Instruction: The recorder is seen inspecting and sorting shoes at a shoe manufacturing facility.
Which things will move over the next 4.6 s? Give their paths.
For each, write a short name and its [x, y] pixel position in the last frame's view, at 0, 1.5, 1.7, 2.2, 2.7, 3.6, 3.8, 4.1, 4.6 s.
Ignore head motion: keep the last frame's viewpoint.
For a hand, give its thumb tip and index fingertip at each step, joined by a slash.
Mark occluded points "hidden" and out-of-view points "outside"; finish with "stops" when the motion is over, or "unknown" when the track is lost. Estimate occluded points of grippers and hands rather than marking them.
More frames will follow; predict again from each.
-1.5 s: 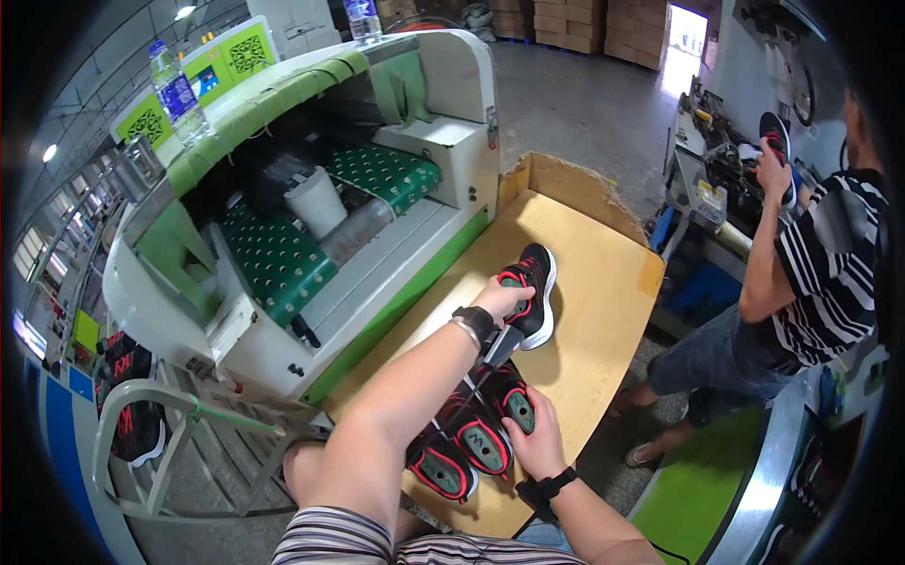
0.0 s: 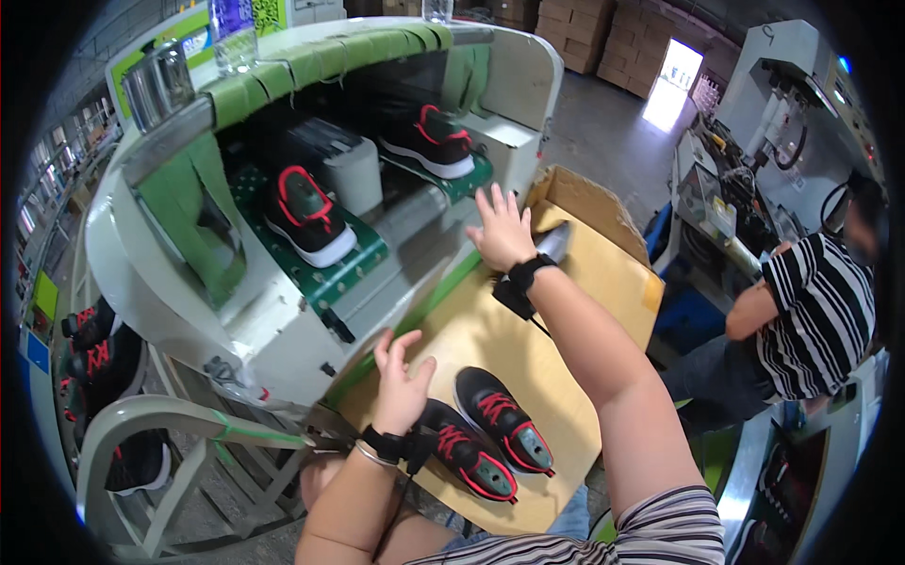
black sneaker with red laces: [502, 418] [502, 418] [502, 418] [517, 396] [457, 149] [408, 134] stops
black sneaker with red laces: [550, 244] [390, 244] [362, 269] [343, 250] [290, 203] stops
black sneaker with red laces: hidden hidden hidden hidden hidden [541, 239] [541, 239] [552, 234] [568, 324]
left hand: [434, 362]/[419, 336] [389, 326]/[425, 299] [353, 335]/[407, 298] [325, 323]/[385, 283] [443, 341]/[422, 304] [460, 356]/[449, 329] [461, 361]/[450, 333] [459, 364]/[448, 337] [475, 356]/[466, 334]
right hand: [473, 229]/[487, 187] [422, 286]/[444, 209] [411, 323]/[424, 248] [549, 406]/[557, 379] [479, 150]/[497, 120] [531, 294]/[553, 263] [521, 292]/[533, 254] [535, 283]/[562, 232] [578, 344]/[591, 320]

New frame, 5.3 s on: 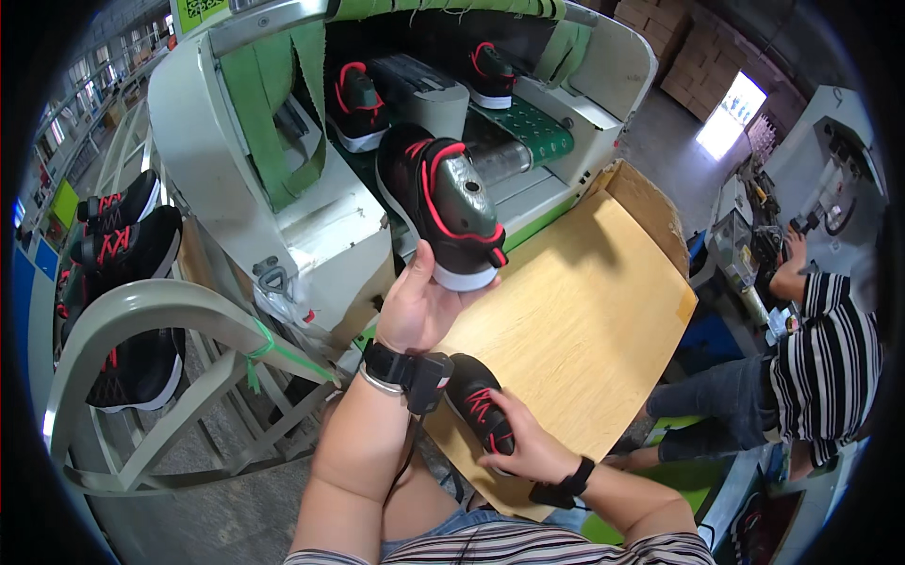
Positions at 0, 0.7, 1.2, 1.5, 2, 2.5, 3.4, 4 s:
black sneaker with red laces: [481, 404] [528, 122] [531, 115] stops
black sneaker with red laces: [440, 205] [417, 182] [422, 168] stops
black sneaker with red laces: hidden [581, 260] [507, 278] [538, 281] [566, 307] [496, 397] [494, 392] [500, 388]
left hand: [426, 243]/[473, 228] [427, 251]/[462, 236] [474, 313]/[464, 271] [520, 359]/[511, 304] [500, 376]/[498, 323] [496, 345]/[482, 313] [476, 336]/[473, 316] [520, 405]/[476, 359]
right hand: [487, 444]/[506, 380] [541, 118]/[559, 87] [495, 288]/[502, 260] [525, 325]/[542, 299] [525, 299]/[576, 285] [492, 423]/[510, 372] [484, 418]/[507, 371] [501, 438]/[505, 381]

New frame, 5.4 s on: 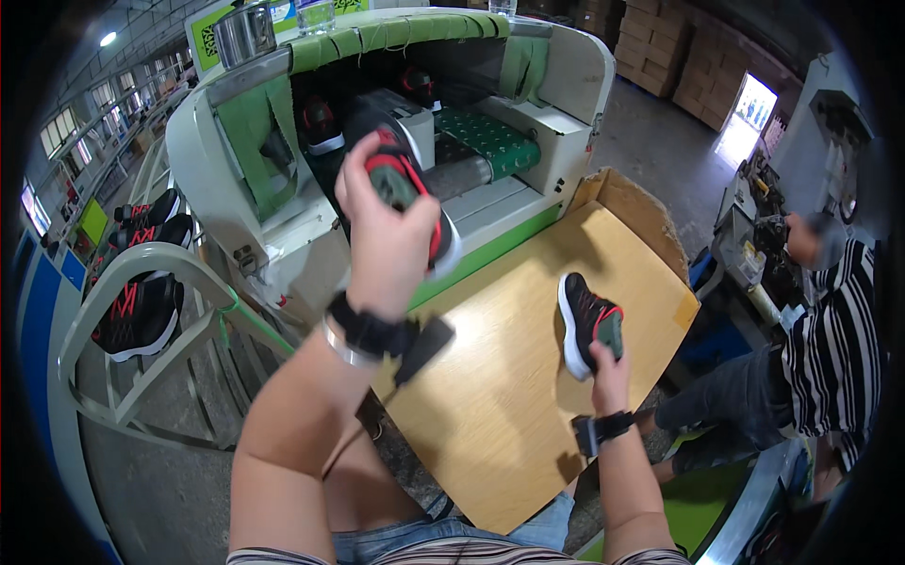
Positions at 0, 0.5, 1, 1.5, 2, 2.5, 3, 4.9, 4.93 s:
black sneaker with red laces: [396, 188] [367, 166] [351, 155] stops
black sneaker with red laces: [587, 325] [477, 118] [455, 111] [455, 111] [455, 111] [455, 111] [455, 111] hidden hidden
black sneaker with red laces: hidden hidden [685, 258] [685, 258] [520, 267] [560, 287] [471, 373] [473, 366] [464, 364]
left hand: [420, 206]/[376, 147] [381, 145]/[340, 125] [492, 396]/[477, 350] [496, 423]/[484, 387] [464, 393]/[437, 352] [471, 391]/[452, 342] [466, 373]/[439, 338] [489, 390]/[451, 345] [492, 392]/[449, 345]
right hand: [593, 344]/[604, 324] [501, 143]/[524, 113] [467, 458]/[469, 412] [469, 469]/[471, 424] [488, 309]/[503, 272] [544, 291]/[581, 272] [448, 396]/[473, 353] [460, 415]/[480, 367] [464, 422]/[479, 369]

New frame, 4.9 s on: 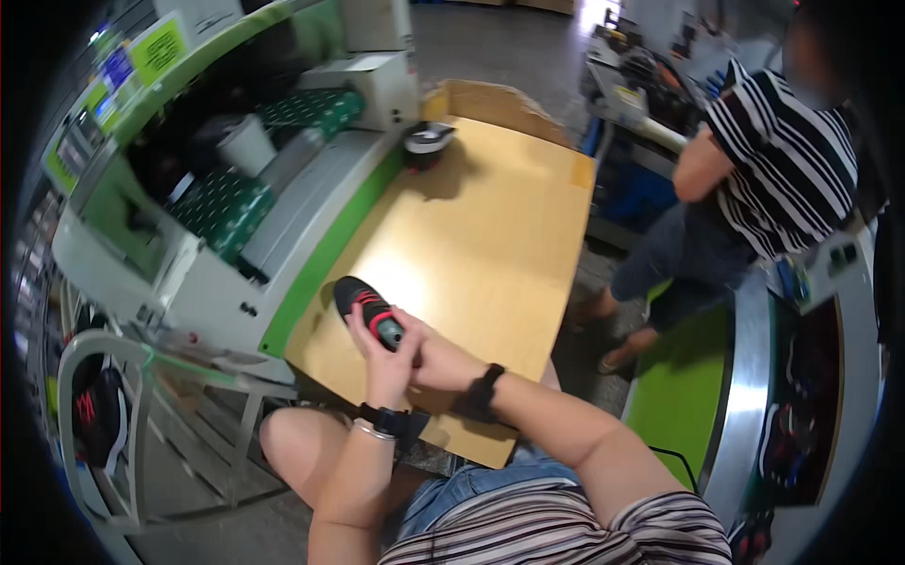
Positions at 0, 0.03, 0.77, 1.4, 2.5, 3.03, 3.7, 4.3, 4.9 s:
black sneaker with red laces: [371, 315] [361, 317] [359, 323] [363, 325] [324, 368] stops
black sneaker with red laces: [428, 144] [428, 144] [454, 148] [422, 278] [338, 318] [332, 322] [351, 320] [218, 203] [177, 196]
black sneaker with red laces: hidden hidden hidden hidden [405, 178] [417, 172] [410, 270] [317, 103] [240, 112]
left hand: [408, 331]/[355, 309] [410, 331]/[353, 310] [422, 349]/[358, 325] [401, 344]/[357, 313] [401, 337]/[346, 314] [408, 344]/[354, 322] [415, 335]/[351, 314] [258, 214]/[199, 194] [271, 219]/[219, 212]
right hand: [394, 367]/[388, 314] [399, 371]/[388, 317] [454, 195]/[465, 143] [447, 308]/[456, 264] [398, 287]/[390, 266] [415, 193]/[426, 175] [447, 298]/[457, 248] [361, 104]/[380, 82] [401, 343]/[384, 304]

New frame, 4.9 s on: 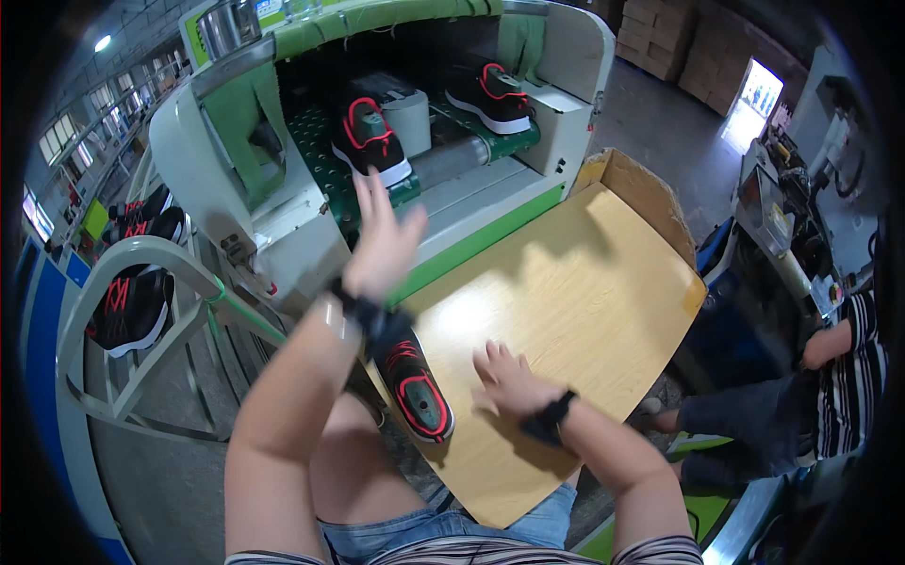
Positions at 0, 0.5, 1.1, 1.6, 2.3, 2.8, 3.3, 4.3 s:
black sneaker with red laces: [410, 379] [408, 380] [401, 375] [402, 371] [403, 379] [413, 371] [413, 369] [329, 148]
black sneaker with red laces: hidden hidden [606, 202] [606, 202] [597, 201] [551, 324] [519, 342] [446, 96]
left hand: [419, 210]/[363, 171] [447, 410]/[388, 373] [446, 410]/[389, 373] [440, 419]/[387, 382] [435, 434]/[384, 392] [444, 413]/[391, 373] [439, 402]/[388, 357] [424, 365]/[419, 318]
right hand: [473, 382]/[476, 336] [494, 456]/[503, 413] [498, 451]/[506, 412] [537, 284]/[548, 261] [580, 217]/[593, 205] [537, 400]/[531, 384] [509, 374]/[548, 335] [505, 279]/[517, 266]

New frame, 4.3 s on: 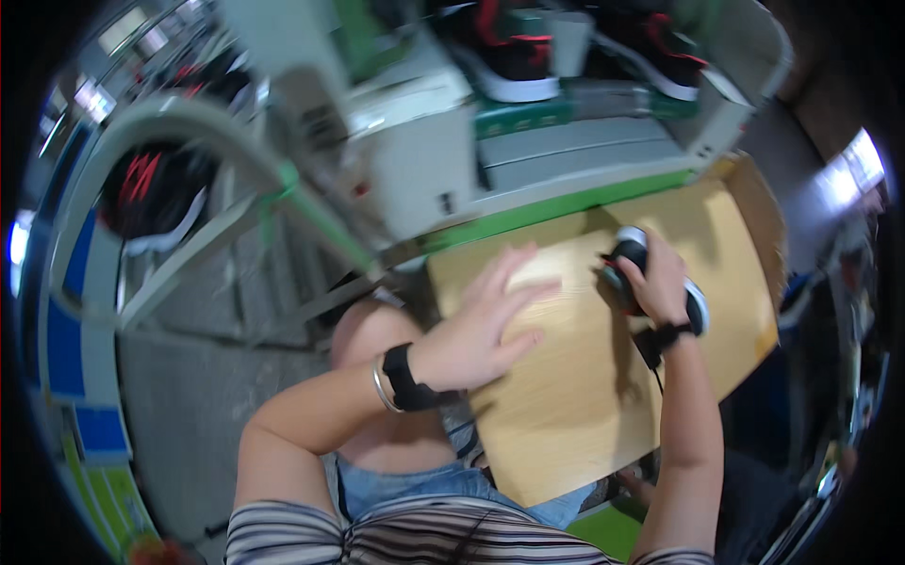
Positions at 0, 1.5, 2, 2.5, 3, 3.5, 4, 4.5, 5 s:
black sneaker with red laces: [651, 280] [571, 322] [572, 323] [572, 324] [570, 326] [566, 327] [562, 321] [537, 315] [536, 313]
black sneaker with red laces: hidden hidden hidden [660, 273] [660, 273] [660, 273] [660, 273] [670, 257] [642, 388]
left hand: [536, 325]/[550, 270] [372, 307]/[352, 282] [372, 307]/[341, 281] [372, 304]/[345, 276] [377, 340]/[345, 305] [377, 372]/[355, 340] [356, 330]/[364, 324] [573, 355]/[537, 283] [555, 372]/[536, 299]
right hand: [629, 251]/[641, 242] [578, 370]/[606, 344] [579, 371]/[609, 343] [579, 372]/[609, 345] [575, 371]/[604, 343] [569, 370]/[599, 339] [548, 373]/[586, 335] [684, 279]/[714, 249] [676, 406]/[693, 370]

